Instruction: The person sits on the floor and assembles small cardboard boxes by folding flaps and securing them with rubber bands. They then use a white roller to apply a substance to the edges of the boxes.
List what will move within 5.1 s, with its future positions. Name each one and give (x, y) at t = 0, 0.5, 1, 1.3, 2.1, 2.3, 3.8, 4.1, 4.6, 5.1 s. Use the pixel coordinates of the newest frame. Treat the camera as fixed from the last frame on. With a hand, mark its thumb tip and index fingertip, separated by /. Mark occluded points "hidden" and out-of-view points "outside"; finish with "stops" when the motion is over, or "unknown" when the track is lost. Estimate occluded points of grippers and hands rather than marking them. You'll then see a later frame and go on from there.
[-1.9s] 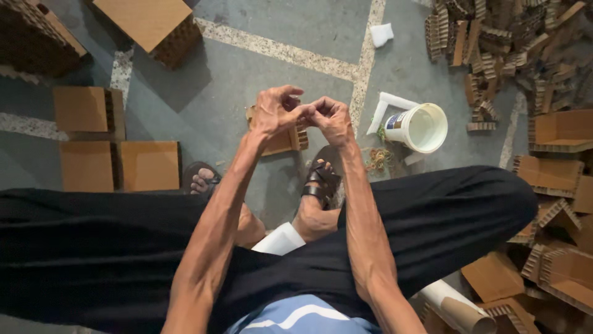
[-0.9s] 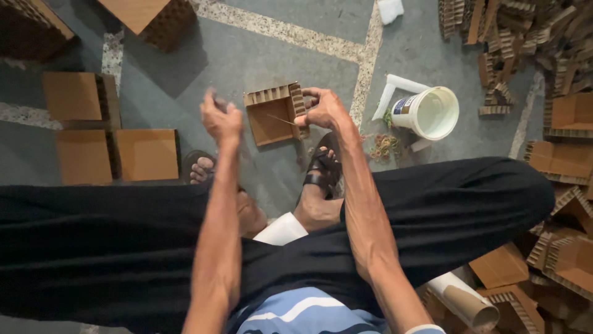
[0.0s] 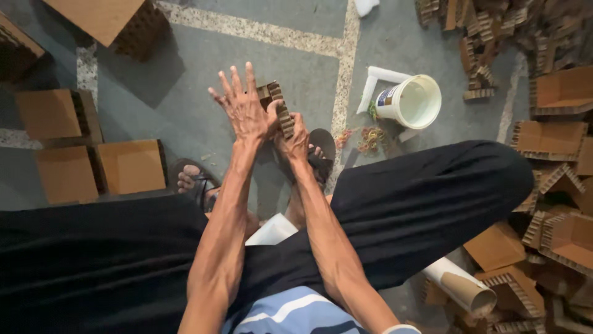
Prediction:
honeycomb cardboard corner box: (276, 111) (234, 72) (227, 129) (219, 154) (220, 168) (221, 170) (236, 145) (229, 148) (224, 155) (224, 157)
yellow rubber band: hidden hidden (226, 127) (228, 147) (240, 157) (241, 158) (231, 122) (228, 124) (231, 139) (233, 142)
left hand: (279, 104)/(245, 64) (280, 126)/(257, 95) (178, 132)/(196, 115) (179, 137)/(203, 121) (209, 151)/(216, 135) (209, 152)/(214, 135) (189, 140)/(216, 133) (190, 139)/(216, 130) (192, 142)/(213, 128) (196, 144)/(215, 132)
right hand: (277, 126)/(287, 116) (241, 129)/(260, 99) (343, 155)/(310, 86) (257, 218)/(270, 88) (238, 208)/(258, 113) (241, 209)/(258, 118) (265, 208)/(292, 97) (249, 215)/(265, 121) (239, 202)/(254, 131) (235, 211)/(259, 128)

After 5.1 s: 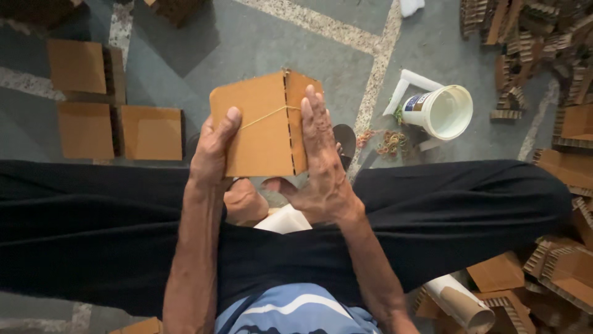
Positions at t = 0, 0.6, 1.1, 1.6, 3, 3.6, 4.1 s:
honeycomb cardboard corner box: (265, 125) (264, 130) (269, 128) (271, 130) (263, 116) (246, 106) (251, 103)
yellow rubber band: (272, 112) (277, 121) (283, 122) (287, 124) (278, 107) (257, 94) (259, 91)
left hand: (233, 108)/(251, 100) (245, 112)/(252, 100) (252, 113)/(255, 100) (260, 116)/(259, 102) (246, 104)/(247, 90) (221, 98)/(224, 87) (223, 100)/(229, 89)
right hand: (262, 184)/(309, 100) (260, 182)/(312, 98) (278, 209)/(346, 99) (297, 193)/(339, 90) (304, 177)/(343, 96) (296, 191)/(339, 106) (315, 179)/(344, 108)

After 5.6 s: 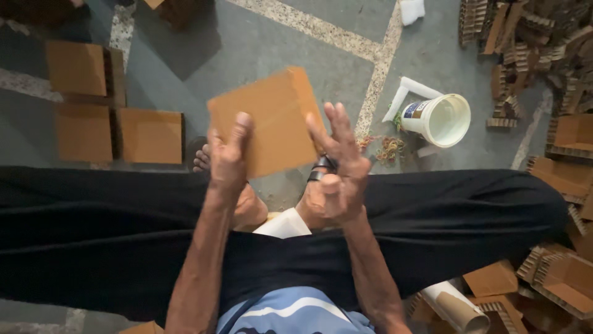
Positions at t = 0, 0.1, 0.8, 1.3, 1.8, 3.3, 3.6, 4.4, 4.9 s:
honeycomb cardboard corner box: (267, 121) (272, 128) (278, 131) (279, 132) (270, 126) (259, 108) (259, 106) (252, 101) (259, 97)
yellow rubber band: (276, 115) (286, 122) (289, 128) (291, 136) (279, 131) (265, 108) (266, 105) (263, 100) (252, 97)
left hand: (245, 118)/(246, 108) (248, 120)/(249, 110) (258, 125)/(264, 114) (257, 125)/(261, 112) (255, 124)/(259, 114) (227, 104)/(238, 95) (222, 104)/(234, 93) (207, 106)/(226, 93) (200, 102)/(226, 79)
right hand: (324, 177)/(337, 107) (329, 179)/(338, 109) (335, 171)/(347, 90) (326, 170)/(336, 87) (321, 171)/(345, 88) (312, 195)/(315, 119) (313, 196)/(312, 120) (326, 157)/(330, 111) (389, 132)/(394, 93)

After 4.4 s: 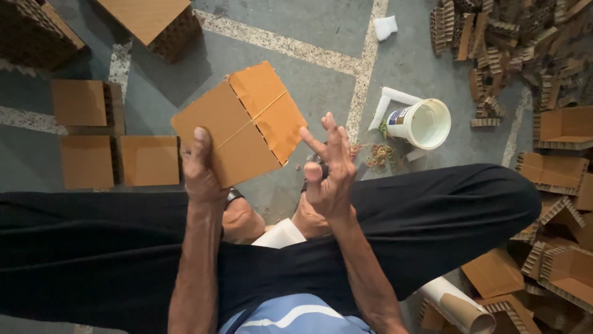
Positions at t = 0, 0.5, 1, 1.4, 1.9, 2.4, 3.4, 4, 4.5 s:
honeycomb cardboard corner box: (241, 123) (247, 119) (256, 114) (302, 85) hidden hidden hidden hidden hidden
honeycomb cardboard corner box: (101, 142) (101, 142) (101, 142) (101, 142) (101, 142) (101, 142) (135, 127) (276, 119) (272, 115)
left hand: (200, 131)/(217, 118) (194, 128)/(216, 106) (225, 126)/(236, 117) (223, 127)/(246, 129) (232, 127)/(225, 117) (234, 152)/(202, 146) (232, 156)/(210, 150) (247, 129)/(231, 122) (265, 139)/(238, 131)
right hand: (309, 167)/(312, 126) (368, 141)/(372, 105) (267, 151)/(306, 109) (332, 96)/(341, 118) (385, 82)/(374, 77) (243, 168)/(230, 155) (208, 120)/(211, 103) (308, 120)/(316, 108) (299, 125)/(305, 112)

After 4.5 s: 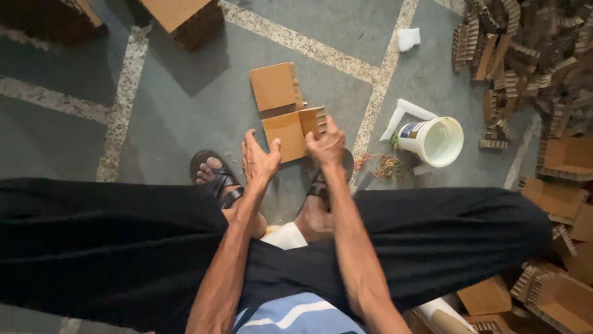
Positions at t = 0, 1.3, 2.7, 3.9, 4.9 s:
left hand: (277, 141)/(250, 129) (280, 121)/(300, 103) (297, 99)/(297, 86) (305, 100)/(303, 82) (302, 100)/(304, 78)
right hand: (313, 131)/(321, 119) (305, 134)/(315, 121) (296, 106)/(311, 97) (296, 103)/(309, 100) (366, 154)/(367, 151)

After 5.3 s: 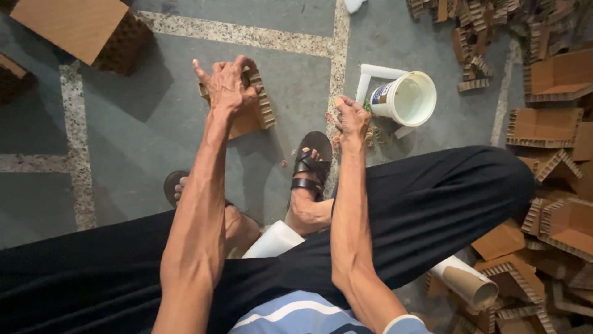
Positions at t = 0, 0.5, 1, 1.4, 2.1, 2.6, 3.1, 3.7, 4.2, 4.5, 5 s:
honeycomb cardboard corner box: (243, 104) (240, 104) (235, 101) (235, 101) (231, 102) (233, 103) (242, 97) (244, 97) (233, 101) (234, 107) (230, 106)
yellow rubber band: (337, 100) (311, 96) (288, 95) (264, 91) (227, 101) (232, 98) (240, 80) (237, 99) (235, 114) hidden hidden
left hand: (257, 87)/(248, 62) (256, 86)/(249, 63) (258, 83)/(234, 36) (265, 97)/(256, 80) (199, 96)/(204, 75) (173, 84)/(151, 69) (262, 91)/(201, 50) (255, 94)/(195, 52) (199, 96)/(196, 76) (188, 92)/(194, 85) (174, 95)/(186, 107)
right hand: (337, 97)/(339, 95) (316, 96)/(317, 91) (293, 93)/(293, 90) (269, 90)/(267, 83) (256, 105)/(258, 70) (255, 104)/(257, 80) (266, 118)/(266, 93) (253, 128)/(270, 106) (254, 114)/(266, 111) (252, 116)/(262, 113) (251, 114)/(261, 111)

